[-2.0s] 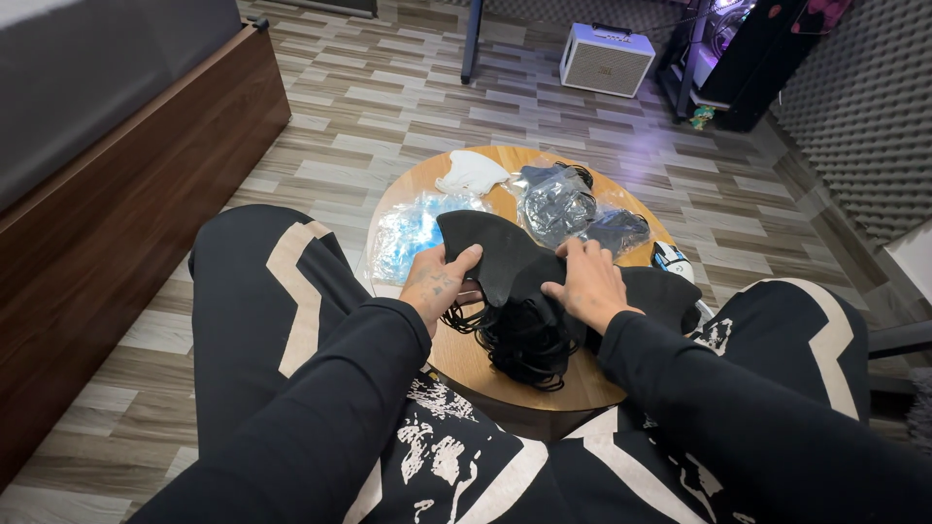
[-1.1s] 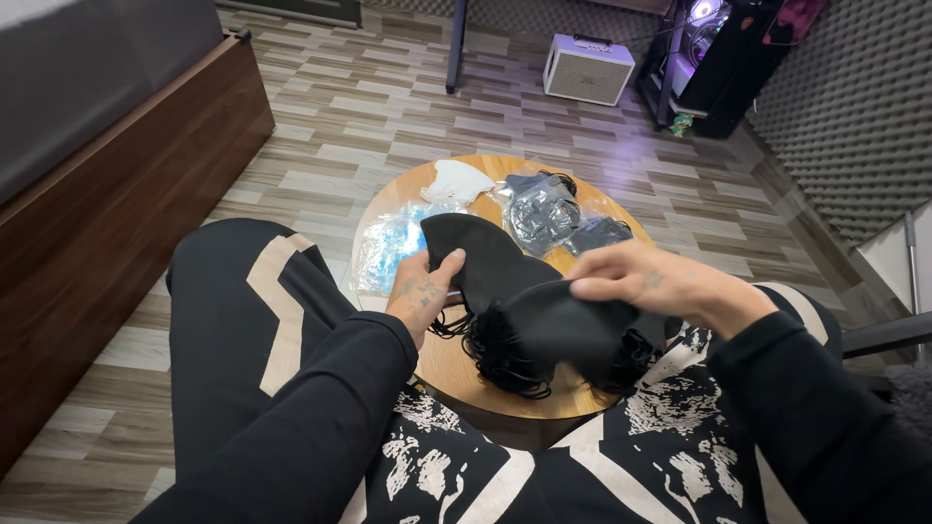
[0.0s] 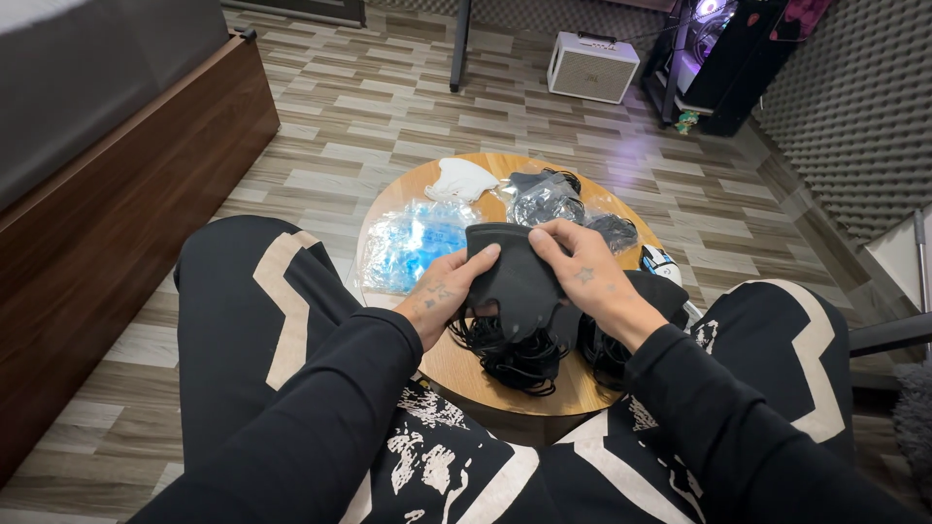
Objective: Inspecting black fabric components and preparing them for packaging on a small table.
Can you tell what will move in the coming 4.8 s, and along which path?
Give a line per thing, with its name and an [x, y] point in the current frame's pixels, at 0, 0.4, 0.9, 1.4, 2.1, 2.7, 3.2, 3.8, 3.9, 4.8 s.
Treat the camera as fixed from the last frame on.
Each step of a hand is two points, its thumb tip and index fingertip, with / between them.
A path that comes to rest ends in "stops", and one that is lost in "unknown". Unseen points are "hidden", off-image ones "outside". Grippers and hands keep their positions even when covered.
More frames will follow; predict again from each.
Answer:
stack of black fabric masks: [515, 274] [515, 281] [513, 271] [477, 253] [478, 254] [478, 246] [493, 241] [513, 275] stops
black fabric mask: hidden hidden hidden [535, 288] [548, 282] [577, 269] [516, 301] [524, 283] hidden hidden
left hand: [500, 243]/[499, 257] [477, 230]/[484, 230] [501, 259]/[498, 270] [468, 243]/[466, 252] [469, 244]/[466, 251] [467, 236]/[469, 248] [492, 250]/[488, 258] [494, 226]/[510, 251] [501, 234]/[506, 250] [471, 223]/[488, 228]
right hand: [533, 232]/[526, 241] [537, 244]/[523, 260] [542, 221]/[536, 246] [539, 292]/[553, 262] [557, 271]/[570, 263] [603, 247]/[597, 238] [538, 265]/[536, 263] [539, 255]/[541, 246] [539, 257]/[541, 248] [533, 251]/[521, 262]

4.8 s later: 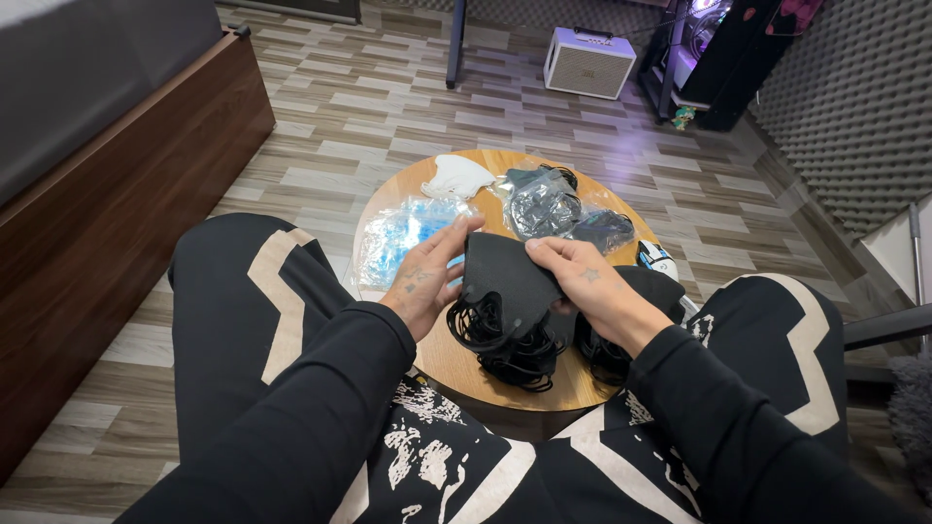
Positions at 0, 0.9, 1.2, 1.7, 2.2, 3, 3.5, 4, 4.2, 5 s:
stack of black fabric masks: [510, 278] [468, 251] [476, 249] [473, 250] [472, 247] [477, 248] [484, 247] [488, 241] [492, 234] [512, 278]
black fabric mask: hidden [543, 285] [543, 285] [543, 285] [543, 285] [543, 285] [550, 274] [556, 319] [515, 294] hidden
left hand: [466, 220]/[484, 225] [464, 237]/[461, 248] [465, 243]/[472, 245] [463, 244]/[471, 248] [462, 241]/[469, 248] [471, 237]/[472, 248] [478, 239]/[478, 251] [484, 236]/[481, 247] [500, 245]/[495, 261] [505, 251]/[507, 270]
right hand: [530, 248]/[518, 258] [647, 238]/[660, 238] [638, 252]/[655, 236] [628, 257]/[644, 250] [627, 253]/[644, 244] [528, 286]/[546, 251] [560, 246]/[555, 238] [561, 280]/[551, 284] [532, 265]/[534, 260] [528, 242]/[527, 234]

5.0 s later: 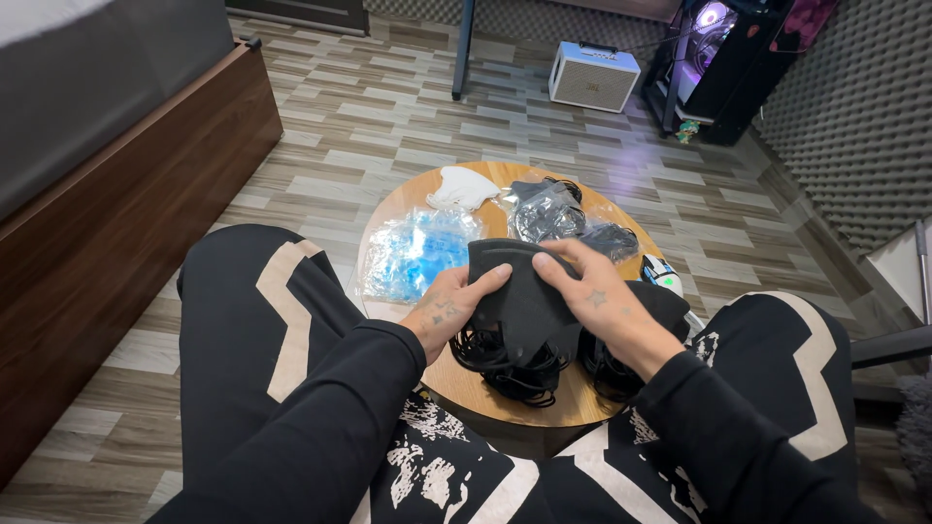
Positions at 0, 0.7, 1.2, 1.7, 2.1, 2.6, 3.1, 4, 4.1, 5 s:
stack of black fabric masks: [520, 293] [521, 298] [493, 272] [478, 265] [479, 266] [482, 261] [495, 255] [520, 292] [522, 294] [497, 274]
black fabric mask: hidden hidden hidden [531, 296] [540, 301] [613, 298] [520, 290] hidden hidden hidden
left hand: [514, 266]/[515, 285] [483, 239]/[499, 243] [482, 257]/[478, 269] [469, 252]/[464, 261] [473, 252]/[463, 260] [474, 251]/[470, 259] [504, 261]/[504, 275] [493, 243]/[489, 245] [488, 244]/[491, 238] [488, 262]/[481, 269]
right hand: [536, 257]/[535, 249] [538, 263]/[528, 280] [552, 245]/[544, 256] [526, 310]/[541, 274] [548, 283]/[555, 272] [622, 266]/[621, 258] [536, 271]/[547, 269] [545, 264]/[541, 258] [546, 266]/[539, 263] [557, 253]/[553, 259]

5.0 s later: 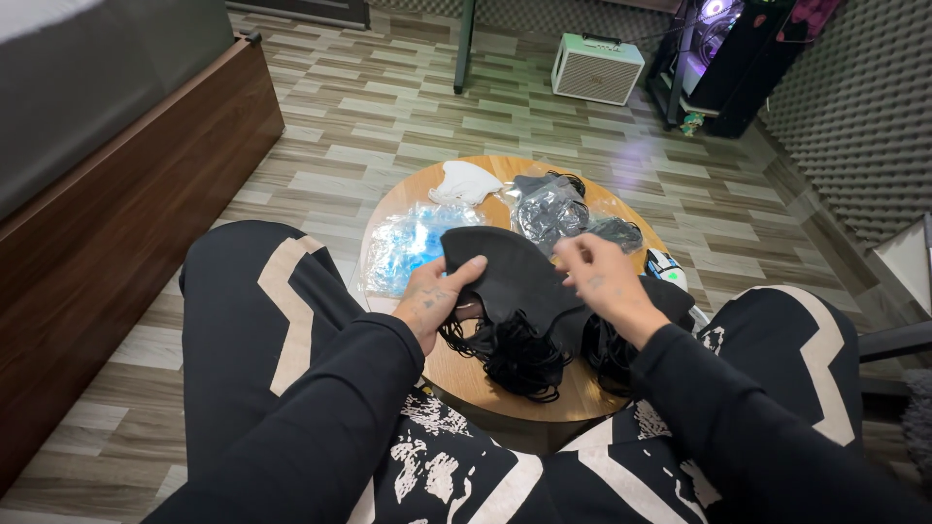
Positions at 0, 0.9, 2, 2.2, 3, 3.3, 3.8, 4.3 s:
stack of black fabric masks: [498, 268] [502, 268] [500, 261] [513, 280] [531, 288] [528, 290] [520, 285] [490, 259]
black fabric mask: [564, 303] [557, 302] [525, 293] hidden hidden hidden hidden hidden
left hand: [489, 255]/[482, 262] [494, 259]/[486, 264] [515, 275]/[511, 282] [516, 265]/[516, 276] [491, 237]/[496, 232] [486, 241]/[498, 241] [525, 277]/[521, 289] [486, 254]/[480, 268]
right hand: [558, 246]/[555, 252] [561, 277]/[571, 268] [539, 269]/[547, 263] [534, 263]/[546, 262] [549, 258]/[542, 264] [553, 258]/[540, 276] [540, 241]/[531, 253] [544, 282]/[558, 263]

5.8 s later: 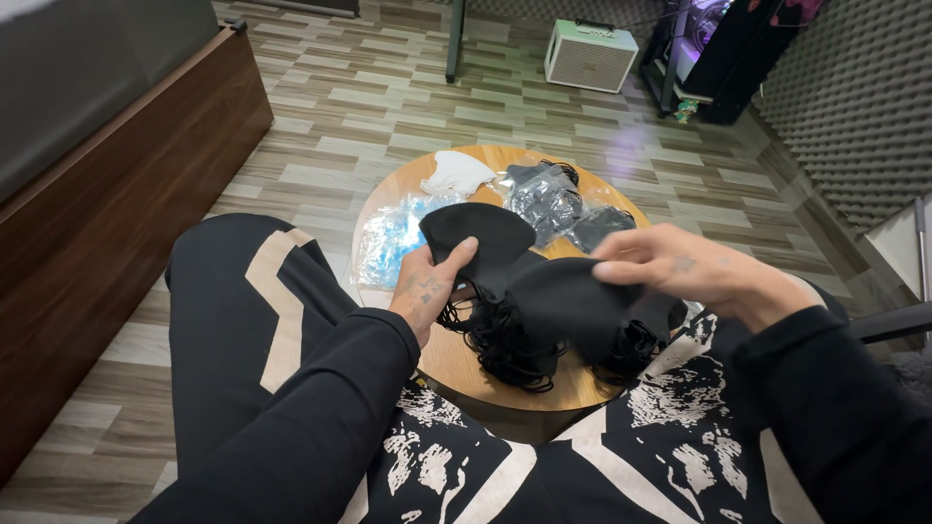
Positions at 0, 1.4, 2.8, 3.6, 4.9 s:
stack of black fabric masks: [479, 240] [517, 268] [486, 250] [487, 250] [511, 269]
black fabric mask: hidden hidden [545, 288] [554, 269] [523, 277]
left hand: [482, 237]/[475, 250] [477, 224]/[483, 219] [477, 243]/[469, 250] [481, 244]/[471, 250] [491, 221]/[495, 245]
right hand: [601, 268]/[592, 271] [544, 246]/[538, 235] [536, 290]/[552, 260] [568, 254]/[567, 263] [556, 262]/[569, 267]

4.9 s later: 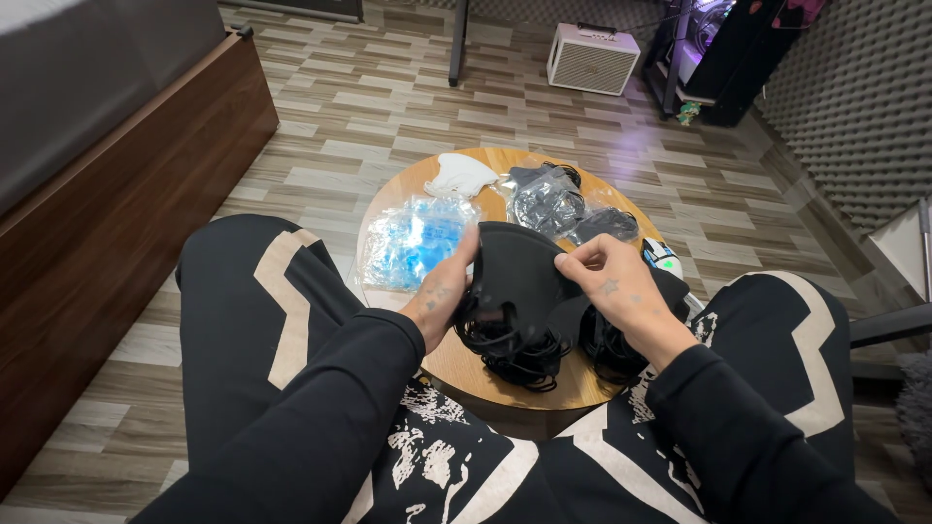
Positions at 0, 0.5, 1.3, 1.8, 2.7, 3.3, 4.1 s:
stack of black fabric masks: [513, 266] [523, 277] [511, 262] [478, 245] [481, 250] [473, 241] [486, 247]
black fabric mask: hidden hidden hidden [535, 284] [540, 290] [629, 277] [515, 271]
left hand: [492, 220]/[496, 244] [504, 242]/[493, 237] [510, 252]/[507, 257] [474, 242]/[466, 253] [479, 246]/[470, 258] [473, 238]/[465, 249] [509, 254]/[501, 270]
right hand: [557, 260]/[570, 265] [547, 247]/[542, 245] [536, 227]/[529, 232] [540, 291]/[552, 266] [551, 277]/[562, 263] [622, 238]/[620, 232] [518, 237]/[530, 234]

